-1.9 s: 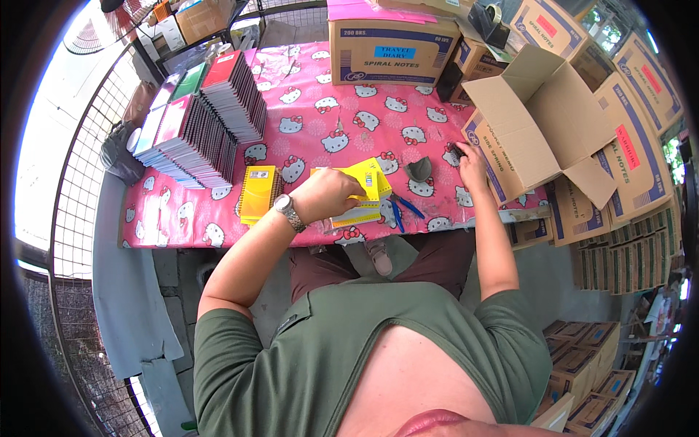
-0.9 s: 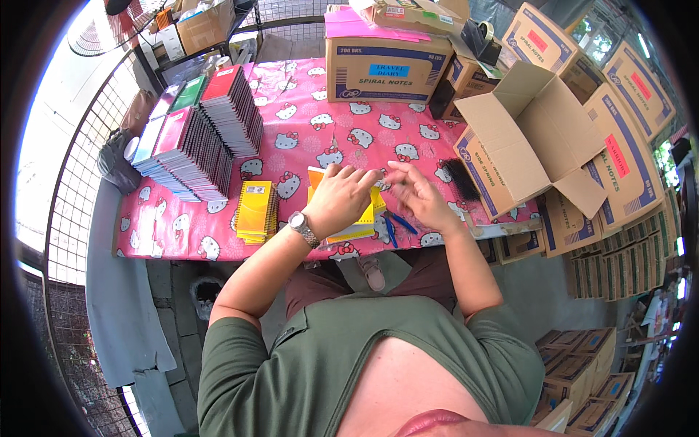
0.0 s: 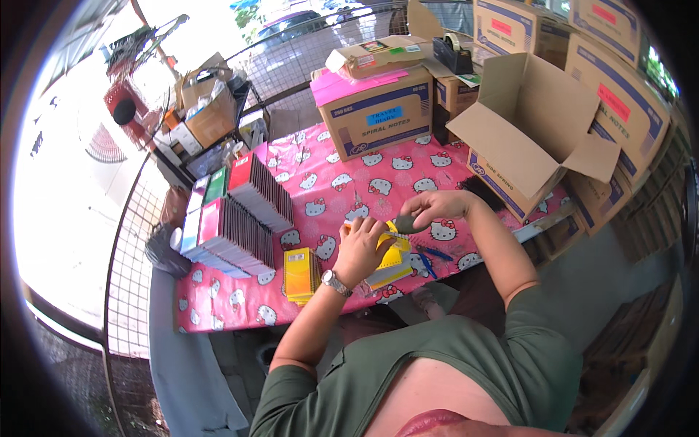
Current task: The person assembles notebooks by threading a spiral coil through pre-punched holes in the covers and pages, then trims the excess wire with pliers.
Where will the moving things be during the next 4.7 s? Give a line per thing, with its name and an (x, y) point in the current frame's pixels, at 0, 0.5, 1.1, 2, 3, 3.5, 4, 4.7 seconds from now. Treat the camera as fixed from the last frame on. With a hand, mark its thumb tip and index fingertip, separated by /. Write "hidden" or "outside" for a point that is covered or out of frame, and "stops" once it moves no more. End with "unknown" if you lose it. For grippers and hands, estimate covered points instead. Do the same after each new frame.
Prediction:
blue-handled pliers: (429, 257) (429, 257) (429, 257) (440, 213) (377, 256) (433, 225) (462, 249) (462, 249)
dark green rubber pad: (408, 224) (403, 218) (395, 212) (424, 221) stops
yellow notebook: (371, 235) (377, 237) (378, 243) (382, 219) (362, 219) (305, 244) (310, 266) (310, 266)
yellow notebook: hidden hidden hidden (377, 252) (377, 252) (377, 252) (376, 252) (380, 234)
black spiral coil: (402, 235) (397, 236) (382, 232) (376, 213) (362, 216) (304, 237) hidden hidden
left hand: (391, 243)/(383, 230) (391, 243)/(382, 229) (368, 238)/(363, 226) (360, 232)/(356, 229) (338, 243)/(338, 235) (292, 234)/(294, 228) (346, 254)/(344, 240) (378, 237)/(377, 227)
right hand: (419, 218)/(403, 215) (412, 230)/(392, 219) (397, 221)/(379, 217) (426, 230)/(432, 210) (373, 274)/(367, 242) (427, 239)/(428, 223) (480, 208)/(483, 203) (428, 212)/(422, 200)

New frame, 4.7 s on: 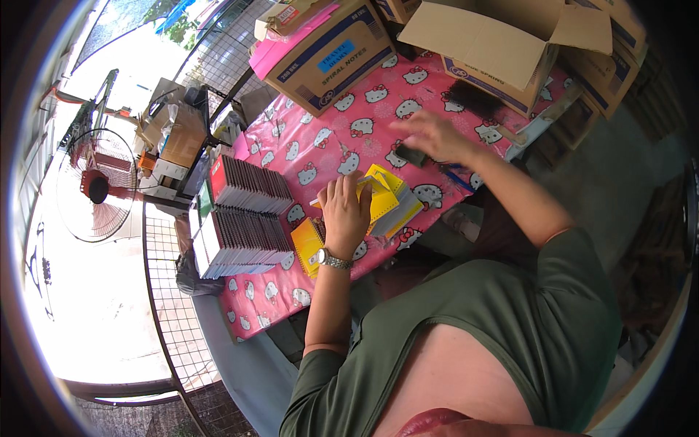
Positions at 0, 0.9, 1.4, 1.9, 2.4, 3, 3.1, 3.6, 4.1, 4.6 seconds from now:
blue-handled pliers: (453, 175) (453, 175) (453, 175) (453, 175) (453, 175) (453, 175) (453, 175) (453, 175) (446, 178) (363, 203)
dark green rubber pad: (411, 155) (411, 155) (410, 157) (410, 159) (371, 172) (367, 155) (360, 158) (404, 143) (436, 133) (436, 133)
yellow notebook: (349, 191) (355, 194) (357, 192) (356, 196) (360, 199) (364, 197) (364, 192) (364, 187) (373, 161) (354, 161)
black spiral coil: (421, 133) (396, 162) (393, 179) (384, 189) (381, 186) (366, 182) (365, 179) (362, 174) (367, 154) (354, 156)
left hand: (367, 186)/(361, 175) (364, 186)/(360, 180) (372, 188)/(365, 176) (368, 191)/(364, 182) (361, 197)/(351, 188) (346, 194)/(337, 182) (349, 193)/(338, 182) (350, 185)/(339, 179) (352, 183)/(351, 182) (346, 191)/(340, 185)
right hand: (415, 137)/(403, 126) (396, 165)/(388, 159) (393, 171)/(374, 160) (421, 168)/(410, 157) (372, 173)/(368, 172) (360, 166)/(360, 173) (356, 163)/(354, 170) (385, 160)/(396, 144) (448, 190)/(451, 164) (390, 215)/(374, 182)

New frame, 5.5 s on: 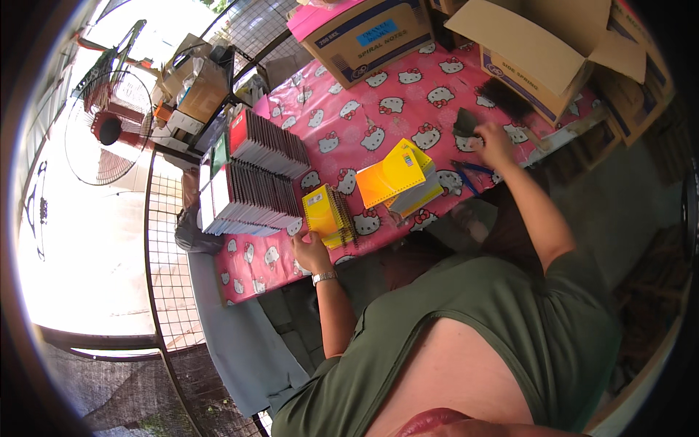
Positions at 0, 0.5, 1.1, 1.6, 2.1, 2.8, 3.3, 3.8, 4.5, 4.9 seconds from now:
blue-handled pliers: (467, 173) (467, 173) (467, 173) (467, 173) (467, 173) (467, 173) (467, 173) (467, 173) (465, 182) (401, 172)
dark green rubber pad: (466, 123) (470, 121) (470, 121) (470, 121) (470, 121) (424, 137) (414, 132) (398, 135) (468, 123) (468, 123)
yellow notebook: (389, 177) (390, 171) (375, 162) (378, 162) (380, 167) (392, 164) (392, 170) (394, 168) (400, 139) (401, 136)
black spiral coil: hidden hidden (417, 145) (417, 145) (413, 163) (424, 156) (416, 153) (410, 152) (391, 128) (391, 133)
left hand: (313, 230)/(306, 231) (408, 195)/(407, 180) (392, 161)/(390, 151) (394, 157)/(392, 149) (397, 167)/(391, 155) (406, 163)/(395, 150) (378, 162)/(373, 150) (382, 158)/(375, 148) (371, 148)/(373, 150) (372, 156)/(374, 153)
right hand: (474, 145)/(479, 130) (506, 102)/(503, 94) (416, 148)/(408, 140) (420, 149)/(413, 141) (410, 155)/(394, 135) (430, 149)/(420, 145) (413, 136)/(393, 134) (402, 141)/(384, 138) (461, 187)/(462, 165) (407, 189)/(398, 158)

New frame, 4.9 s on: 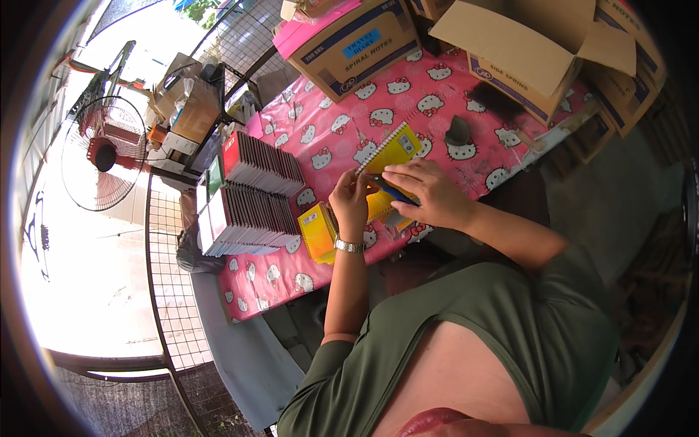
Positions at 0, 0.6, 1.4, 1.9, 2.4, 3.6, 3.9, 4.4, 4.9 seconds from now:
blue-handled pliers: (391, 190) (387, 194) (412, 185) (470, 178) stops
dark green rubber pad: (458, 132) (458, 132) (458, 132) (458, 132) (458, 132) (458, 132) (458, 132) (413, 154) (396, 145)
yellow notebook: (391, 152) (385, 151) (342, 164) (323, 224) (316, 229) stops
yellow notebook: (380, 203) (380, 203) (380, 203) (380, 203) (389, 172) (392, 171) (389, 176) stops
black spiral coil: (381, 147) (376, 146) (342, 160) (336, 228) hidden hidden hidden hidden hidden
black spiral coil: hidden hidden hidden hidden hidden (425, 163) (428, 168) (422, 167) (403, 165)
left hand: (364, 172)/(365, 169) (359, 179)/(357, 169) (328, 188)/(327, 177) (322, 198)/(316, 187) (387, 184)/(385, 175) (401, 175)/(395, 164) (395, 178)/(392, 170) (394, 177)/(384, 164) (371, 177)/(364, 168)
right hand: (399, 204)/(388, 175) (393, 207)/(384, 178) (409, 192)/(402, 169) (485, 125)/(487, 114) (490, 96)/(487, 92) (417, 164)/(405, 147) (419, 150)/(411, 137) (416, 154)/(404, 155) (408, 156)/(395, 153)

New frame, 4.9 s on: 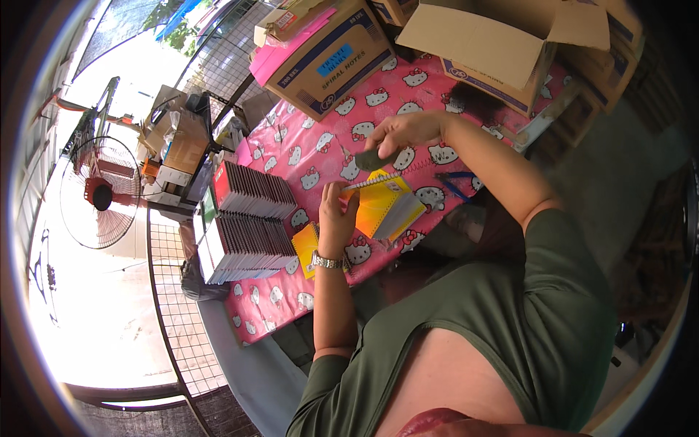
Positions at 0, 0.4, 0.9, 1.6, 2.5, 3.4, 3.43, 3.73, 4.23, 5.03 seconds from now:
blue-handled pliers: (451, 182) (451, 182) (451, 182) (364, 202) (444, 190) stops
dark green rubber pad: (374, 160) (363, 163) (440, 134) (440, 134) (440, 134) (440, 134) (440, 134) (440, 134) (440, 134) (396, 153)
yellow notebook: (368, 194) (367, 195) (377, 185) (353, 166) (306, 250) stops
yellow notebook: hidden hidden (369, 209) (369, 209) (374, 201) (357, 194) (357, 194) (358, 194) (360, 196) (371, 192)
black spiral coil: (382, 178) (377, 179) (367, 176) (349, 164) (319, 242) (319, 242) (319, 242) (319, 242) (319, 242) hidden
black spiral coil: hidden hidden hidden hidden hidden (395, 167) (395, 167) (397, 168) (394, 183) (407, 178)
left hand: (355, 193)/(348, 185) (356, 190)/(346, 181) (347, 188)/(345, 182) (344, 195)/(339, 184) (358, 221)/(349, 212) (369, 186)/(365, 181) (369, 185)/(365, 181) (371, 185)/(366, 180) (380, 190)/(374, 179) (382, 190)/(372, 179)
right hand: (387, 168)/(375, 166) (376, 169)/(367, 169) (443, 173)/(444, 150) (378, 215)/(368, 195) (476, 115)/(475, 108) (393, 172)/(387, 166) (394, 172)/(388, 165) (399, 170)/(391, 166) (392, 178)/(381, 163) (402, 163)/(384, 167)

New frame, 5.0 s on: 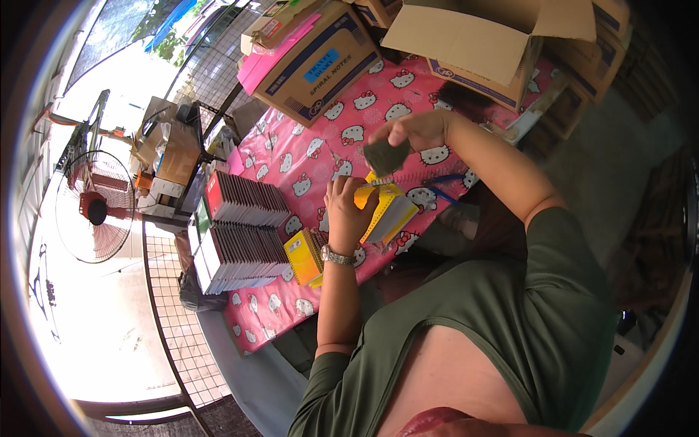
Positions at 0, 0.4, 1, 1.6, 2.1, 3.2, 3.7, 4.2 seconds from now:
blue-handled pliers: (441, 186) (441, 186) (441, 186) (360, 213) (376, 208) (445, 184) hidden hidden
dark green rubber pad: (386, 156) (369, 159) (424, 142) stops
yellow notebook: (363, 197) (366, 196) (371, 187) (363, 168) (335, 188) (302, 256) stops
yellow notebook: hidden hidden (359, 218) (359, 218) (359, 218) (353, 198) stops
black spiral coil: (398, 180) (384, 180) (363, 175) (352, 166) (334, 186) hidden hidden hidden
black spiral coil: hidden hidden hidden hidden hidden (414, 130) (381, 180) (385, 190)
left hand: (373, 194)/(363, 183) (353, 198)/(344, 190) (348, 192)/(341, 187) (344, 197)/(345, 193) (315, 213)/(312, 202) (357, 206)/(356, 193) (361, 191)/(355, 189) (376, 194)/(369, 183)
right hand: (392, 166)/(375, 171) (373, 158)/(359, 165) (422, 154)/(421, 133) (379, 219)/(366, 187) (388, 212)/(375, 192) (421, 136)/(405, 126) (380, 178)/(367, 177) (384, 189)/(375, 173)

